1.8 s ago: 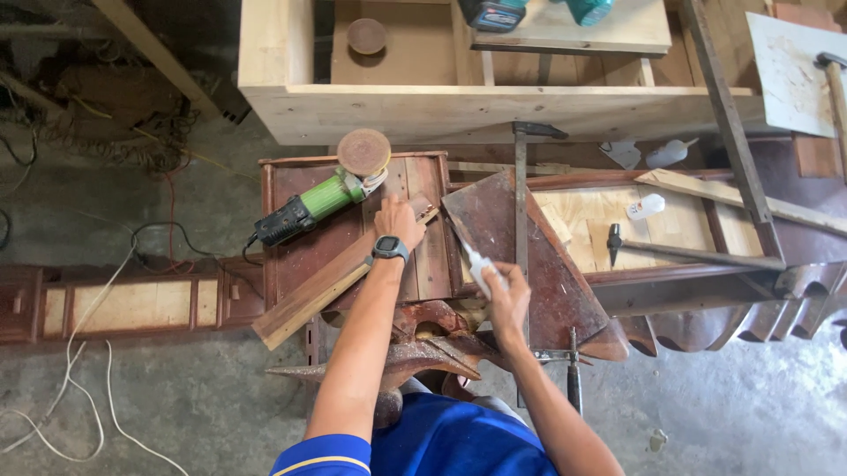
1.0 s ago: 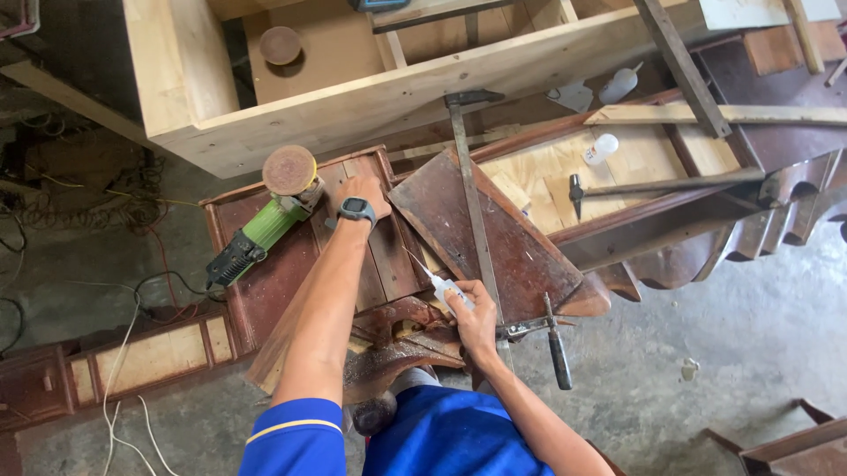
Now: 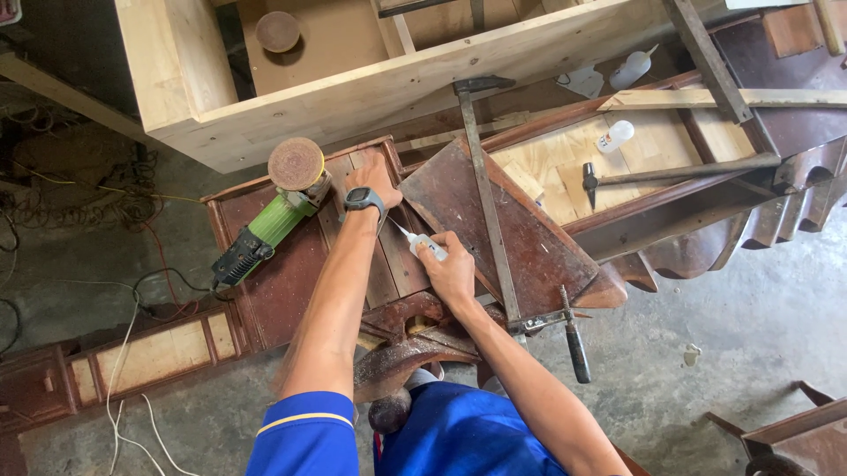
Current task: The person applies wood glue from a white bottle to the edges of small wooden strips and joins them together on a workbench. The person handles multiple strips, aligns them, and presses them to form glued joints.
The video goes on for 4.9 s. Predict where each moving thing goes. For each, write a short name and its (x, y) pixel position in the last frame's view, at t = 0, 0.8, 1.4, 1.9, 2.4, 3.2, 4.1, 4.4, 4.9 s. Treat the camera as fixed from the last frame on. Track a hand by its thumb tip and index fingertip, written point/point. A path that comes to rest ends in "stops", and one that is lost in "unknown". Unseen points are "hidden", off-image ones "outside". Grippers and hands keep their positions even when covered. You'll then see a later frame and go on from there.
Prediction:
white glue bottle: (427, 247) (420, 252) (415, 262) (406, 276) (494, 294) (544, 248) stops
long brown wooden strip: (312, 299) (311, 298) hidden hidden hidden hidden (336, 293) stops
left hand: (390, 192)/(382, 168) (390, 197)/(373, 154) (393, 197)/(374, 153) (396, 192)/(375, 152) (396, 193)/(373, 152) (390, 198)/(377, 162) (392, 199)/(382, 174) (392, 197)/(381, 173) (390, 193)/(379, 162)
right hand: (419, 250)/(429, 244) (408, 253)/(422, 246) (404, 262)/(418, 255) (392, 281)/(407, 272) (480, 304)/(497, 270) (561, 182)/(561, 150) (439, 140)/(435, 138) (435, 139)/(437, 139) (430, 141)/(428, 144)

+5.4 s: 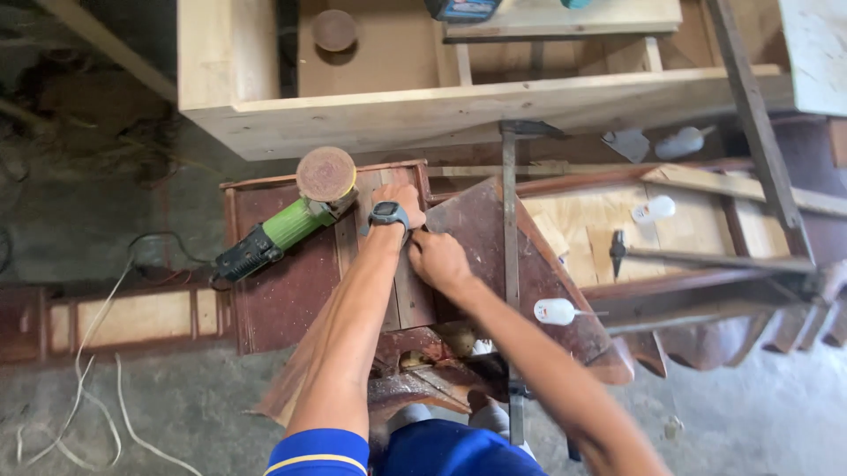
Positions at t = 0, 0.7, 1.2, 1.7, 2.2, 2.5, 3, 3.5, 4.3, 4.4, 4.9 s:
long brown wooden strip: (322, 327) hidden hidden (319, 328) (316, 330) (316, 322) (332, 310) (338, 305) (338, 321) (339, 317) (327, 325)
right hand: (414, 249)/(418, 251) (414, 256)/(408, 246) (411, 278)/(403, 271) (414, 277)/(401, 261) (416, 281)/(404, 270) (429, 254)/(416, 258) (459, 166)/(464, 168) (475, 160)/(479, 163) (453, 157)/(459, 162) (444, 158)/(450, 163) (404, 247)/(402, 247)

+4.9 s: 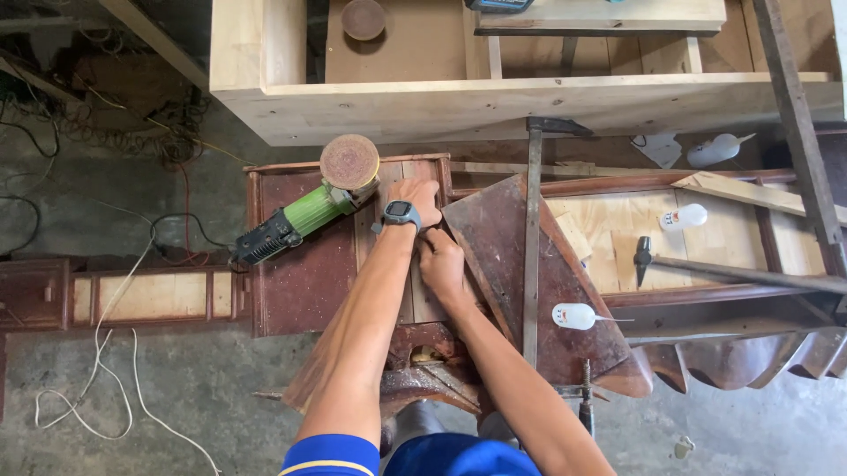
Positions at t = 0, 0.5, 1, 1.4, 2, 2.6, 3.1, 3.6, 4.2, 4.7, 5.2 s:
white glue bottle: (573, 316) (573, 316) (573, 316) (573, 316) (573, 316) (573, 316) (573, 316) (493, 335) (445, 311) stops
left hand: (430, 211)/(429, 204) (430, 211)/(429, 203) (431, 212)/(432, 203) (431, 212)/(431, 205) (429, 213)/(429, 207) (427, 217)/(424, 208) (430, 233)/(428, 221) stops
right hand: (423, 241)/(420, 241) (429, 265)/(416, 249) (429, 294)/(415, 288) (421, 298)/(411, 293) (422, 292)/(415, 290) (469, 330)/(463, 310) (540, 322)/(602, 301) (465, 343)/(495, 320) (429, 318)/(444, 310) stops

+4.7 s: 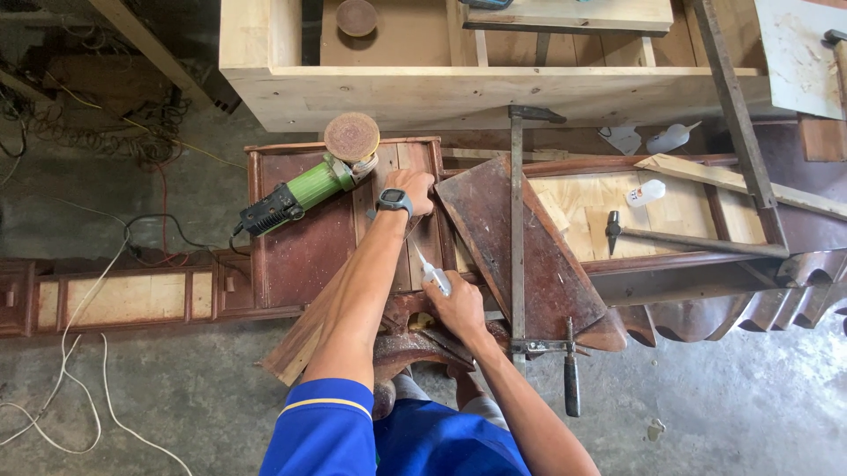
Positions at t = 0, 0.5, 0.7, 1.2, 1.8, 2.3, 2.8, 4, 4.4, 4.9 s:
white glue bottle: (437, 280) (437, 279) (436, 278) (436, 277) (430, 287) (426, 297) (420, 309) (563, 268) stops
long brown wooden strip: (333, 291) (332, 291) (335, 290) (333, 291) (335, 292) (337, 290) (336, 290) (329, 282) (325, 273) (330, 273)
left hand: (426, 210)/(424, 199) (425, 210)/(422, 198) (425, 210)/(422, 198) (425, 210)/(422, 199) (424, 211)/(422, 199) (426, 210)/(423, 198) (427, 210)/(424, 197) (426, 208)/(420, 180) (417, 217)/(408, 193) (412, 232)/(394, 198)
right hand: (425, 285)/(437, 283) (425, 283)/(437, 282) (426, 283)/(438, 282) (426, 282)/(438, 282) (420, 293)/(433, 291) (414, 302)/(427, 299) (410, 315)/(421, 309) (562, 290)/(589, 255) (589, 176)/(590, 164) (453, 149)/(454, 151)

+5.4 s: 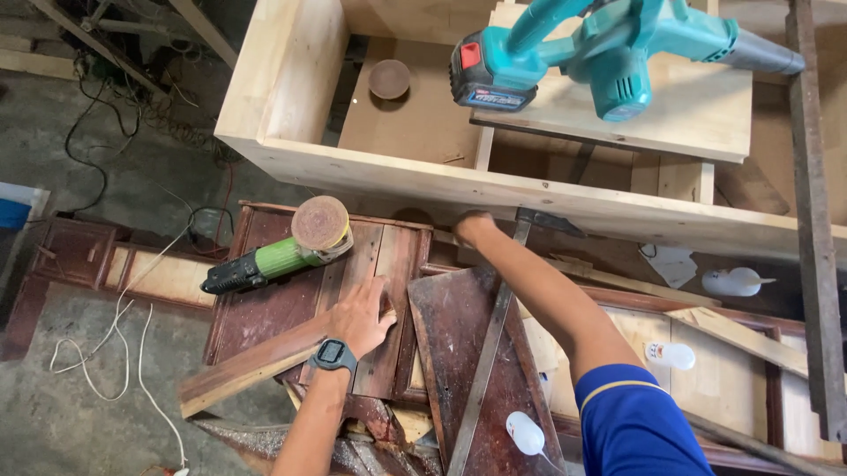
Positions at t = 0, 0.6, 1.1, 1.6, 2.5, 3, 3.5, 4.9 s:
long brown wooden strip: (281, 353) (284, 353) (288, 349) (284, 350) (280, 358) (323, 401) outside (313, 376)
left hand: (394, 317)/(387, 282) (398, 320)/(391, 286) (401, 315)/(387, 285) (402, 312)/(387, 283) (399, 306)/(399, 283) (425, 341)/(404, 273) (426, 400)/(448, 303) (377, 314)/(375, 330)
right hand: (466, 237)/(464, 233) (466, 230)/(452, 224) (462, 224)/(453, 219) (434, 260)/(432, 248) outside outside outside/(518, 467) (498, 239)/(503, 240)

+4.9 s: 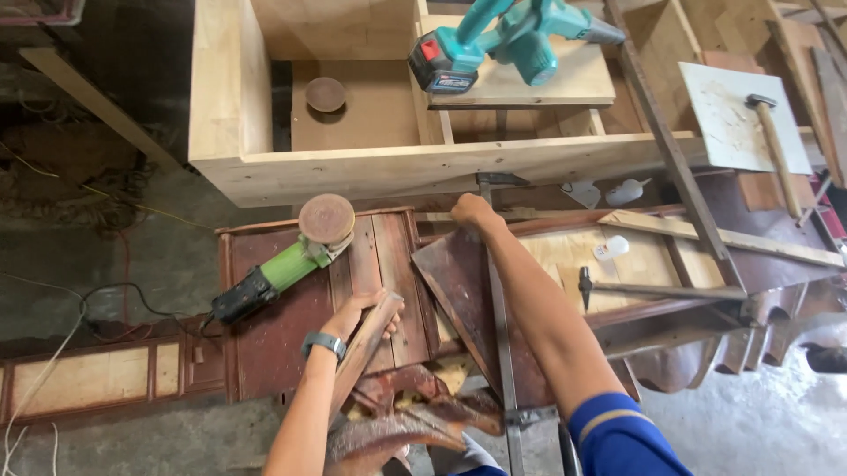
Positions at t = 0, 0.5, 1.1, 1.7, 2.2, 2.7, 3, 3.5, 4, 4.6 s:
long brown wooden strip: (349, 368) (345, 371) (343, 366) (344, 368) (343, 370) (341, 368) (343, 375) (358, 381) (385, 385) (409, 405)
left hand: (390, 292)/(391, 308) (379, 297)/(397, 309) (375, 297)/(399, 310) (376, 297)/(399, 309) (377, 299)/(399, 311) (376, 289)/(380, 300) (368, 276)/(386, 292) (360, 244)/(378, 241) (345, 219)/(365, 215) (330, 230)/(344, 230)
right hand: (456, 213)/(458, 214) (461, 218)/(466, 221) (437, 210)/(446, 215) (439, 214)/(444, 212) (431, 218)/(438, 215) (431, 222)/(432, 228) (385, 267)/(385, 268) (364, 275)/(366, 276) (365, 260)/(352, 245) (402, 329)/(361, 317)

